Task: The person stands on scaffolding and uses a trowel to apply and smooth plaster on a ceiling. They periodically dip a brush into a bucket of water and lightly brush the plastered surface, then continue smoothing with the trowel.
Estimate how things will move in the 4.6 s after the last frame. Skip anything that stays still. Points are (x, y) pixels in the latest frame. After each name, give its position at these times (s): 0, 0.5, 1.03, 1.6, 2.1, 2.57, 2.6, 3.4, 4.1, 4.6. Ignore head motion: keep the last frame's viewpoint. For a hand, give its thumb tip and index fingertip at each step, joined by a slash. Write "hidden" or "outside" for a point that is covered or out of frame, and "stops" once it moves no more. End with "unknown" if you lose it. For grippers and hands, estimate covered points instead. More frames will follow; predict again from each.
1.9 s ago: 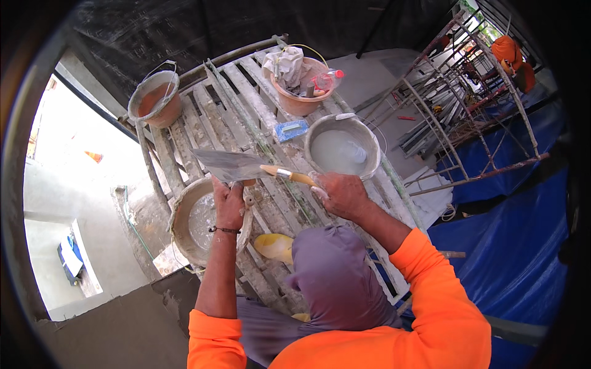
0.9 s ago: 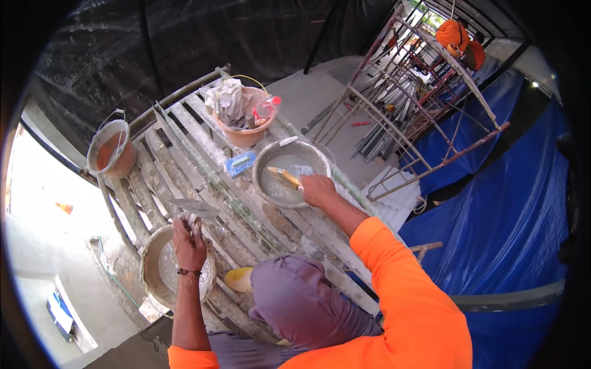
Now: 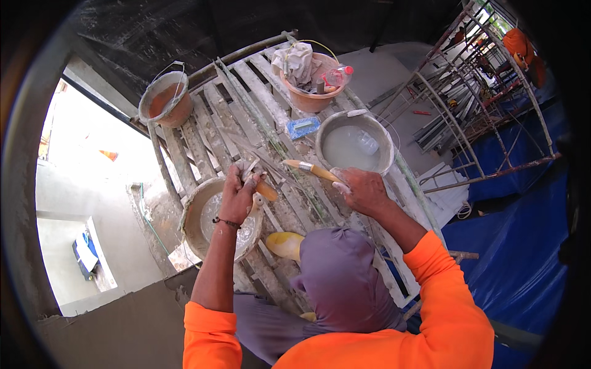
steel plastering trowel with wooden handle: (257, 164) (268, 186) (239, 175) (246, 158) (257, 183) (260, 181) (262, 180) (272, 190) (271, 198) (266, 192)
wide paintbrush with wooden handle: (314, 170) (279, 139) (354, 163) (305, 177) (273, 154) (356, 158) (356, 161) (295, 160) (292, 178) (312, 155)
left hand: (256, 174)/(252, 171) (254, 179)/(253, 178) (224, 171)/(233, 165) (244, 154)/(238, 152) (253, 173)/(257, 166) (262, 177)/(250, 170) (264, 176)/(252, 169) (274, 197)/(261, 187) (278, 200)/(265, 190) (267, 187)/(253, 182)
right hand: (338, 186)/(335, 172) (299, 157)/(299, 142) (364, 173)/(368, 167) (328, 192)/(326, 179) (304, 170)/(300, 154) (365, 167)/(368, 161) (366, 169)/(369, 164) (324, 175)/(318, 163) (326, 188)/(316, 178) (335, 172)/(328, 160)

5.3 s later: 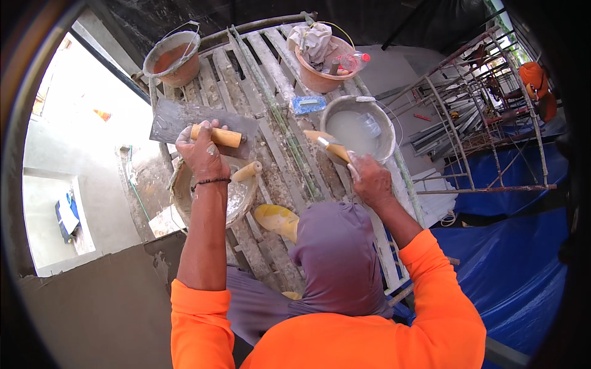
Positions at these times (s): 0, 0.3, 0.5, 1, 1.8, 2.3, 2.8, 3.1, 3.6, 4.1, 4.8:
steel plastering trowel with wooden handle: (207, 130) (208, 160) (184, 194) (176, 217) (175, 285) (185, 309) (149, 276) (156, 274) (166, 292) (178, 293) (181, 299)
wide paintbrush with wooden handle: (332, 148) (356, 142) (352, 142) (346, 123) (187, 272) (197, 281) (202, 318) outside outside outside hidden
left hand: (208, 122)/(193, 125) (208, 159)/(194, 156) (187, 202)/(175, 197) (221, 230)/(210, 217) (199, 267)/(181, 267) (206, 288)/(194, 289) (207, 319)/(202, 321) outside outside outside unknown
right hand: (354, 167)/(352, 153) (360, 138)/(363, 136) (359, 131)/(369, 131) (356, 107)/(362, 108) (160, 276)/(182, 278) (187, 312)/(192, 308) (151, 275)/(154, 271) (152, 272)/(154, 267) (163, 293)/(166, 286) (177, 295)/(180, 285) (182, 300)/(182, 292)

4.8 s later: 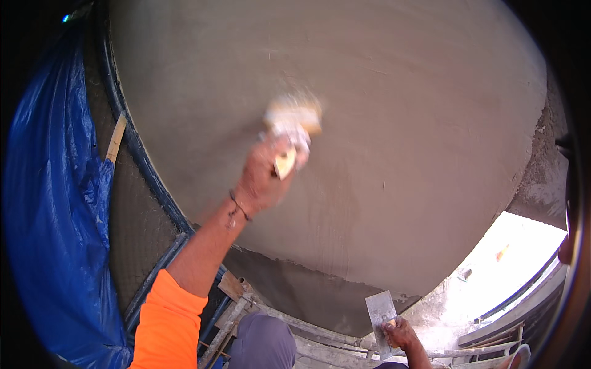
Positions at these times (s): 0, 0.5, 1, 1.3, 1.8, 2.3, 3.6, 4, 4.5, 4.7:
steel plastering trowel with wooden handle: (384, 323) (387, 328) (392, 346) outside (403, 232) (314, 255) (340, 138) (346, 43) (351, 146) (347, 258)
wide paintbrush with wooden handle: (292, 129) (255, 157) (288, 114) (142, 27) (173, 206) hidden hidden outside outside hidden
left hand: (302, 155)/(304, 145) (249, 175)/(250, 168) (306, 140)/(293, 136) (174, 28)/(159, 30) (176, 198)/(176, 211) unknown
right hand: (383, 324)/(387, 329) (387, 327)/(390, 334) (388, 349)/(394, 356) outside (406, 265)/(404, 274) (311, 264)/(321, 256) (337, 167)/(344, 155) (337, 64)/(351, 61) (338, 189)/(355, 188) (337, 270)/(354, 262)

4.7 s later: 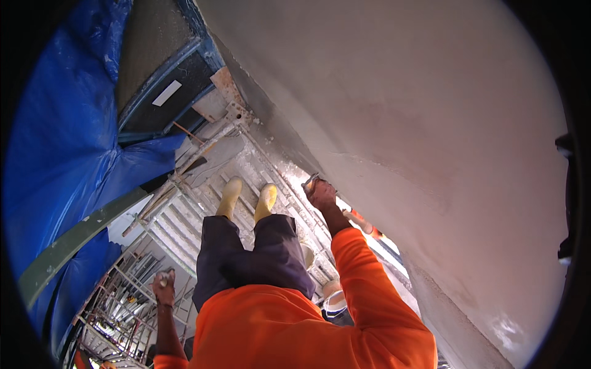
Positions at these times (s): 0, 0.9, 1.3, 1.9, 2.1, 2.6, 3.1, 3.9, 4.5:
steel plastering trowel with wooden handle: (313, 182) (364, 172) (435, 202) (400, 159) (393, 111) (359, 183) (314, 157) (346, 103) (453, 149)
wide paintbrush with wooden handle: (165, 280) (160, 268) (163, 239) (165, 238) (164, 251) (167, 255) (170, 306) (157, 266) (153, 244)
left hand: (172, 273)/(168, 280) (166, 262)/(163, 269) (171, 234)/(166, 241) (175, 234)/(172, 238) (172, 244)/(168, 251) (175, 249)/(173, 255) (176, 299)/(174, 302) (166, 261)/(164, 261) (162, 237)/(159, 241)
right hand: (303, 186)/(315, 184) (343, 179)/(355, 183) (402, 215)/(412, 220) (349, 171)/(362, 184) (347, 120)/(357, 132) (326, 191)/(342, 191) (301, 161)/(312, 158) (316, 119)/(333, 123) (396, 150)/(404, 164)

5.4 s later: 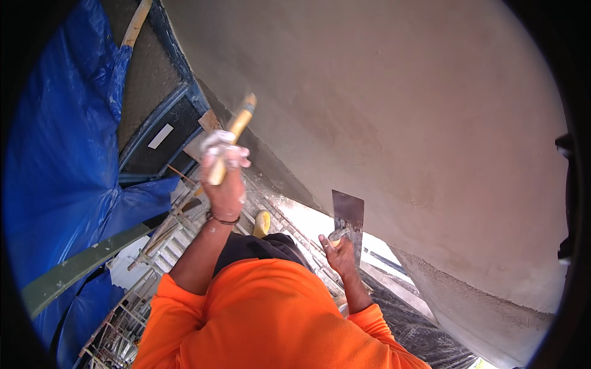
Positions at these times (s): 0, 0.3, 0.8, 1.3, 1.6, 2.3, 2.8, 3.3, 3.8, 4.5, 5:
steel plastering trowel with wooden handle: (347, 224) (344, 218) (336, 233) (340, 178) (342, 152) (356, 137) (329, 116) (281, 93) (337, 111) (426, 214) (350, 193)
wide paintbrush with wooden handle: (233, 134) (79, 142) (251, 164) (170, 286) (197, 305) (173, 287) (168, 305) (151, 277) (153, 268) (162, 235) (178, 251)
left hand: (235, 151)/(227, 142) (108, 177)/(102, 173) (264, 179)/(257, 176) (174, 277)/(172, 282) (185, 284)/(187, 288) (165, 268)/(164, 274) (164, 289)/(163, 294) (155, 269)/(153, 269) (159, 261)/(157, 262) (171, 230)/(166, 235) (185, 245)/(180, 244)
right hand: (320, 237)/(331, 248) (317, 232)/(329, 240) (312, 243)/(325, 246) (317, 186)/(329, 180) (320, 166)/(335, 163) (320, 156)/(330, 163) (298, 125)/(306, 132) (254, 101)/(266, 109) (305, 115)/(310, 124) (396, 209)/(398, 219) (326, 206)/(338, 209)

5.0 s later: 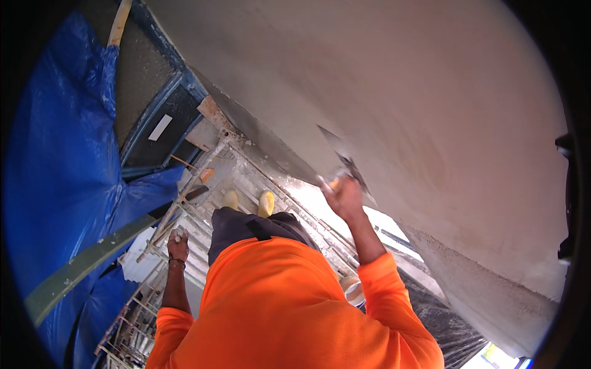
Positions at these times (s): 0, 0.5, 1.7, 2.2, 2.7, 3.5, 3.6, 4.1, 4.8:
steel plastering trowel with wooden handle: (345, 164) (323, 121) (328, 152) (320, 99) (424, 99) (290, 136) (297, 127) (285, 92) (385, 90)
wide paintbrush with wooden handle: (178, 237) (202, 292) (191, 318) (179, 273) (169, 263) (164, 288) (160, 286) (158, 261) (169, 253)
left hand: (184, 230)/(180, 230) (204, 281)/(204, 288) (187, 305)/(186, 310) (179, 262)/(178, 268) (172, 252)/(171, 259) (165, 278)/(163, 284) (161, 276)/(159, 281) (163, 253)/(161, 255) (173, 245)/(167, 244)
right hand: (320, 179)/(334, 182) (304, 138)/(316, 132) (311, 160)/(321, 157) (296, 116)/(314, 119) (359, 112)/(371, 125) (283, 141)/(290, 140) (283, 137)/(289, 136) (265, 106)/(278, 105) (335, 106)/(348, 115)

